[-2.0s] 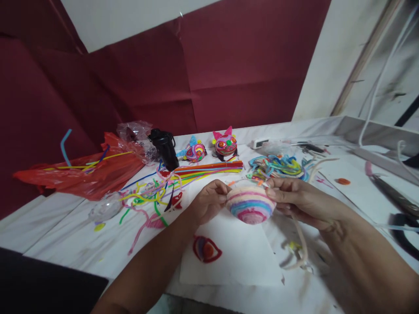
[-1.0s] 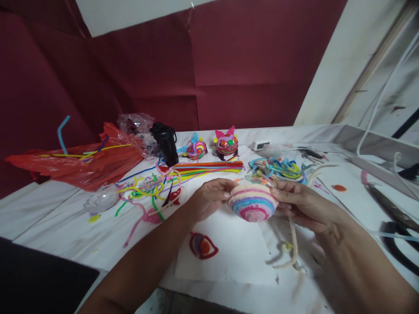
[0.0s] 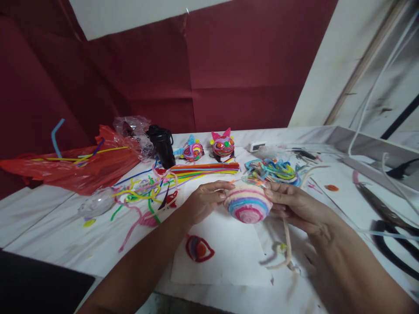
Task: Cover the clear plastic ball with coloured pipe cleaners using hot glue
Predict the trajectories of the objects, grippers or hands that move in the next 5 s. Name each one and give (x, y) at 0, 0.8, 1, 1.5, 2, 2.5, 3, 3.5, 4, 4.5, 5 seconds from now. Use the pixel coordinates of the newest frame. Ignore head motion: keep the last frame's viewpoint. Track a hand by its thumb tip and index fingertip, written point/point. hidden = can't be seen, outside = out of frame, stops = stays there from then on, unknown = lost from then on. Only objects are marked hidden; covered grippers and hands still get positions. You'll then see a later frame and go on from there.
plastic ball wrapped in striped pipe cleaners: (248, 202) (247, 196) (247, 194) (246, 193) (242, 196) (241, 195) (239, 193) stops
cream pipe cleaner: (287, 237) (283, 234) (282, 233) (280, 232) (277, 234) (281, 234) (282, 234) (282, 234) (283, 233) (287, 237) (287, 237)
left hand: (228, 199)/(230, 189) (227, 189)/(234, 182) (229, 191)/(235, 178) (236, 200)/(236, 179) (245, 217)/(234, 178) (241, 209)/(234, 177) (240, 210)/(235, 177) (238, 205)/(229, 176) (236, 203)/(226, 174) (238, 205)/(227, 177) (241, 209)/(226, 175)
right hand: (264, 192)/(270, 198) (263, 186)/(272, 197) (262, 184)/(274, 197) (259, 186)/(268, 196) (250, 193)/(262, 197) (253, 195)/(258, 193) (254, 195)/(261, 187) (255, 190)/(259, 186) (256, 189)/(258, 183) (251, 194)/(256, 184) (254, 194)/(256, 183)

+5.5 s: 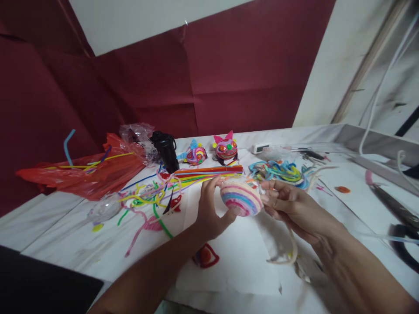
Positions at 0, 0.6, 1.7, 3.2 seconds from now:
cream pipe cleaner: (293, 242) (297, 244) (264, 189) (281, 183)
left hand: (238, 209)/(221, 178) (234, 193)/(236, 181) (249, 201)/(238, 200) (237, 190)/(235, 194)
right hand: (257, 200)/(261, 188) (252, 206)/(258, 190) (257, 198)/(259, 184) (309, 266)/(300, 255)

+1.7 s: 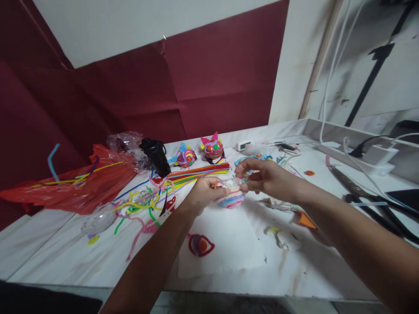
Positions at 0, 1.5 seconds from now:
cream pipe cleaner: (244, 179) (257, 173)
left hand: (233, 191)/(225, 192) (222, 183)/(222, 187)
right hand: (239, 187)/(239, 176) (285, 237)/(280, 231)

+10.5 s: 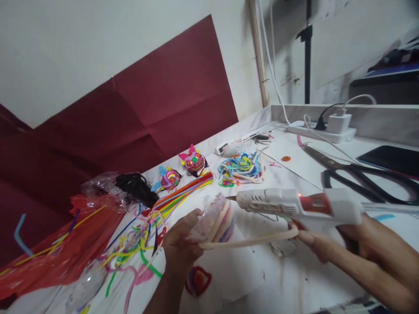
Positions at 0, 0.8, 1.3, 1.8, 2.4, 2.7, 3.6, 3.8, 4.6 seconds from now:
plastic ball wrapped in striped pipe cleaners: (215, 222) (211, 226) (211, 215) (215, 217) (216, 218) (216, 218) (209, 218) stops
white hot glue gun with orange trigger: (302, 208) (300, 205) (299, 206) (298, 206) (286, 205) stops
cream pipe cleaner: (252, 241) (268, 282) (250, 197) (247, 199) (229, 199) (222, 200) (215, 198) (216, 196) (211, 203)
left hand: (204, 253)/(199, 232) (191, 245)/(193, 236) (192, 223)/(193, 218) (203, 221)/(203, 216) (209, 224)/(210, 217) (207, 223)/(206, 221) (194, 221)/(195, 213) (192, 220)/(195, 213) (188, 213)/(193, 204)
right hand: (303, 237)/(326, 251) (302, 231)/(345, 253) unknown

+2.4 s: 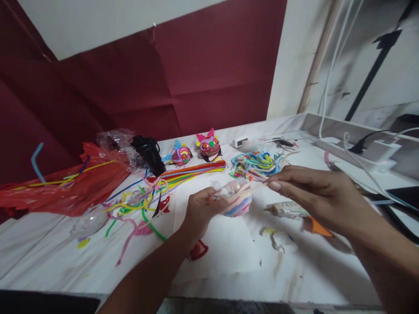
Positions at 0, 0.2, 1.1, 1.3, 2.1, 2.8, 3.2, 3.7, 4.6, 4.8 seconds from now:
plastic ball wrapped in striped pipe cleaners: (235, 198) (235, 198) (232, 195) (231, 194) (229, 196) (225, 202) stops
cream pipe cleaner: (260, 183) (248, 183) (242, 179) (243, 178) (238, 182) hidden hidden hidden hidden hidden
left hand: (229, 201)/(226, 196) (228, 199)/(222, 199) (219, 193)/(217, 187) (216, 192)/(216, 188) (210, 185)/(212, 180) (229, 202)/(224, 209) (224, 195)/(216, 203) (222, 196)/(212, 203) stops
right hand: (268, 185)/(267, 191) (256, 177)/(257, 182) (247, 178)/(251, 178) (249, 178)/(248, 174) (248, 184)/(252, 192) (228, 198)/(230, 204) (235, 189)/(238, 192) (233, 192)/(238, 197) (236, 193)/(244, 191) (237, 194)/(247, 188)

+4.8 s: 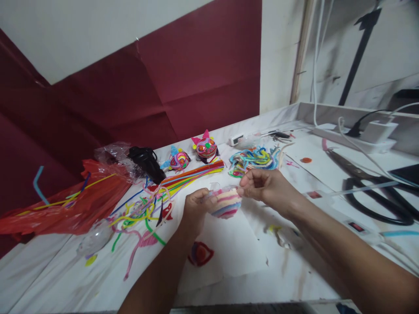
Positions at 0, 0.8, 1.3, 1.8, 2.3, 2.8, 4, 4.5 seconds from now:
plastic ball wrapped in striped pipe cleaners: (225, 201) (227, 204) (233, 210) (228, 209) (230, 205) (230, 202) (225, 201) (225, 200)
white hot glue gun with orange trigger: (312, 196) (312, 196) (312, 196) (312, 196) (312, 196) (312, 196) (311, 205) hidden
left hand: (217, 198)/(211, 203) (216, 200)/(212, 200) (221, 198)/(222, 202) (228, 203)/(221, 210) (226, 198)/(220, 206) (224, 195)/(218, 204) (215, 188)/(212, 198) (214, 189)/(215, 197)
right hand: (233, 195)/(243, 188) (235, 197)/(237, 188) (239, 203)/(245, 201) (232, 205)/(231, 197) (239, 194)/(241, 189) (275, 196)/(277, 191) (322, 212)/(326, 203) unknown

